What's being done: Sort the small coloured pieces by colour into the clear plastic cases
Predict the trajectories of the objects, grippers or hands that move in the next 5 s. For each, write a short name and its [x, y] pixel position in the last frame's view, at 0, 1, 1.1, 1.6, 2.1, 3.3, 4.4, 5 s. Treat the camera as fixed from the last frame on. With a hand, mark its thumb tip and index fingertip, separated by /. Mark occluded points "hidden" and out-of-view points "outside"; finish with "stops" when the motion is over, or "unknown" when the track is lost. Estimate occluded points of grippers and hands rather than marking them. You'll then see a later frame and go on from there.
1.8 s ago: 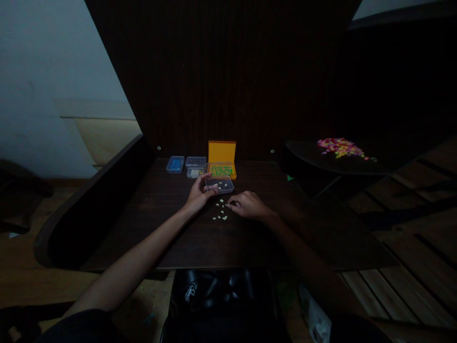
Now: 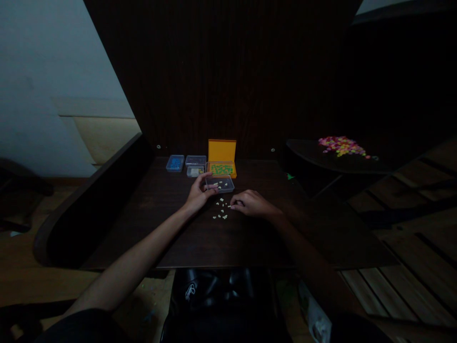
clear plastic case with hinged lid: [219, 185] [228, 192] [229, 193] [229, 192] [219, 185] stops
small pale piece: [229, 207] [235, 189] [235, 190] hidden hidden hidden hidden hidden
left hand: [218, 191]/[212, 174] [225, 200]/[222, 181] [226, 202]/[224, 183] [226, 201]/[223, 182] [218, 192]/[213, 174] stops
right hand: [232, 207]/[231, 207] [237, 190]/[236, 191] [237, 191]/[236, 192] [240, 189]/[237, 189] [231, 206]/[226, 204] [231, 207]/[226, 204] [227, 209]/[222, 207] [229, 210]/[225, 208]

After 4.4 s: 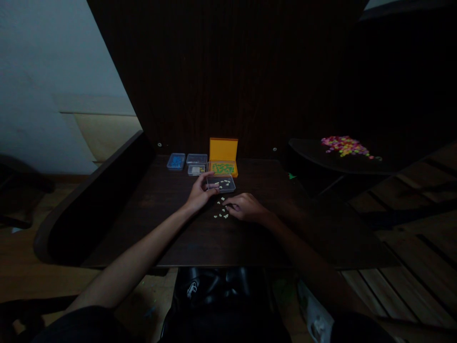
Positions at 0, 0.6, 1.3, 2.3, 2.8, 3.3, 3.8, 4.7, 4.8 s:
small pale piece: [224, 205] [227, 206] [229, 208] [231, 198] hidden hidden hidden hidden hidden
small pale piece: [223, 198] [223, 198] [223, 198] [223, 198] [223, 198] [223, 198] [223, 198] [227, 188] [228, 188]
right hand: [228, 208]/[223, 207] [230, 209]/[226, 207] [229, 209]/[228, 208] [230, 199]/[230, 200] [218, 187]/[217, 188] [227, 193]/[224, 190] [226, 201]/[220, 199] [231, 191]/[228, 189] [231, 193]/[228, 192]

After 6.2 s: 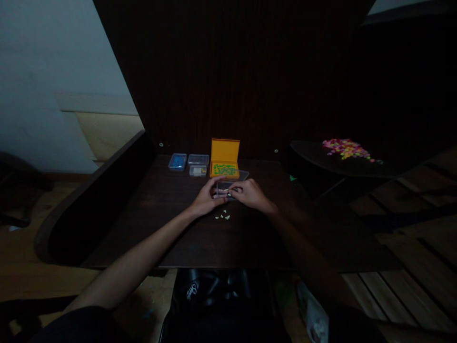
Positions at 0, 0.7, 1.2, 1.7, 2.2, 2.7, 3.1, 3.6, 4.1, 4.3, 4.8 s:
small pale piece: [221, 204] [221, 204] [222, 203] [233, 190] [231, 189] hidden hidden hidden hidden hidden hidden
small pale piece: [225, 212] [225, 212] [225, 212] [225, 212] [225, 212] [226, 212] [223, 213] [222, 212] [224, 210] [230, 196] [235, 191]
left hand: [230, 201]/[227, 178] [224, 194]/[219, 174] [222, 192]/[216, 172] [226, 198]/[222, 176] [227, 200]/[225, 177] [223, 194]/[218, 173] [223, 195]/[219, 174] [223, 194]/[219, 173] [224, 195]/[219, 174] [224, 196]/[220, 175] [226, 200]/[224, 177]
right hand: [231, 192]/[228, 191] [225, 203]/[222, 203] [224, 203]/[221, 204] [234, 192]/[231, 192] [234, 191]/[229, 190] [228, 214]/[225, 213] [226, 214]/[222, 212] [225, 213]/[219, 211] [225, 211]/[223, 211] [231, 198]/[229, 198] [237, 193]/[234, 193]

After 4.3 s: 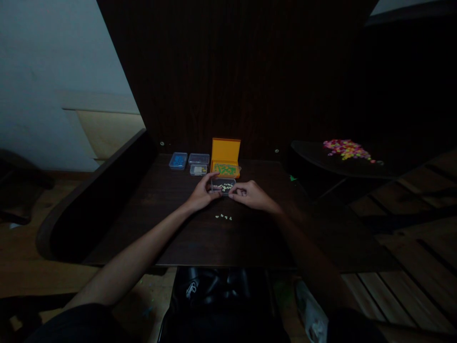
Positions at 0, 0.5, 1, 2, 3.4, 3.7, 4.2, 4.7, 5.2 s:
small pale piece: [231, 218] [231, 218] [230, 219] [238, 195] hidden hidden hidden hidden hidden
small pale piece: [226, 217] [226, 217] [226, 217] [226, 217] [229, 201] [235, 194] hidden hidden hidden
left hand: [224, 195]/[220, 174] [226, 199]/[224, 176] [224, 195]/[221, 174] [227, 202]/[226, 179] [226, 197]/[223, 176] [228, 201]/[226, 178] stops
right hand: [231, 197]/[229, 197] [236, 193]/[234, 192] [232, 221]/[231, 217] [237, 196]/[237, 196] [230, 201]/[229, 203] [234, 194]/[233, 196] [234, 198]/[231, 199] [233, 197]/[232, 197] [233, 194]/[229, 194]

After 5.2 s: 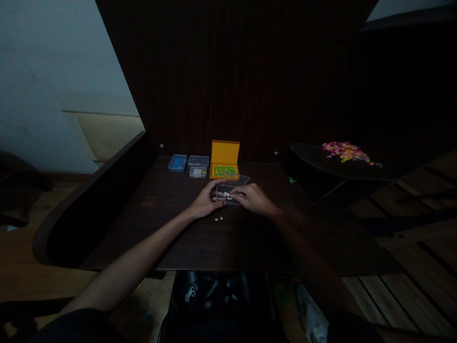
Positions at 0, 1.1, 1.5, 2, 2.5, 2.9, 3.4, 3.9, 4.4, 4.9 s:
clear plastic case with hinged lid: [228, 193] [224, 190] [223, 191] [221, 189] [221, 188] [220, 188] [220, 188] [224, 190] [231, 196] [231, 194]
small pale piece: [221, 218] [220, 218] [220, 218] [219, 218] [217, 216] [216, 216] [216, 217] [224, 198] hidden hidden
small pale piece: [216, 219] [216, 219] [215, 220] [214, 216] [214, 216] [213, 216] [215, 217] [223, 199] hidden hidden
left hand: [228, 204]/[227, 182] [223, 199]/[220, 179] [222, 199]/[219, 180] [220, 197]/[217, 178] [220, 197]/[216, 177] [219, 195]/[216, 176] [219, 195]/[215, 176] [223, 200]/[220, 180] [231, 210]/[230, 188] [231, 209]/[228, 187]
right hand: [233, 196]/[229, 196] [219, 222]/[216, 220] [216, 222]/[214, 221] [222, 221]/[217, 216] [217, 219]/[213, 214] [216, 217]/[211, 215] [217, 216]/[213, 218] [225, 199]/[222, 200] [224, 203]/[219, 205] [225, 202]/[218, 203]

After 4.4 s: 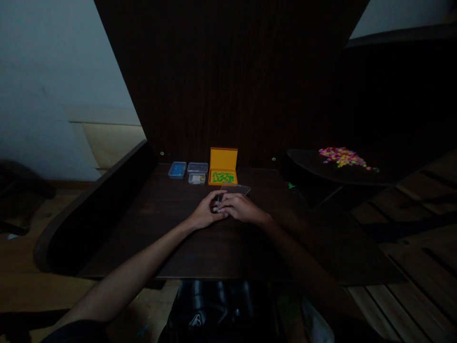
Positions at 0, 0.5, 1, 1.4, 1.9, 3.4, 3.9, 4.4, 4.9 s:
left hand: [229, 217]/[228, 194] [229, 215]/[226, 193] [224, 210]/[213, 191] [224, 210]/[212, 179] [222, 215]/[221, 194] [220, 215]/[229, 204] [221, 214]/[228, 204] [222, 215]/[229, 205] [221, 205]/[221, 186]
right hand: [222, 210]/[217, 212] [223, 209]/[217, 209] [242, 188]/[243, 185] [237, 215]/[241, 179] [234, 216]/[234, 193] [233, 215]/[224, 203] [232, 215]/[224, 204] [233, 214]/[225, 201] [241, 166]/[239, 162]

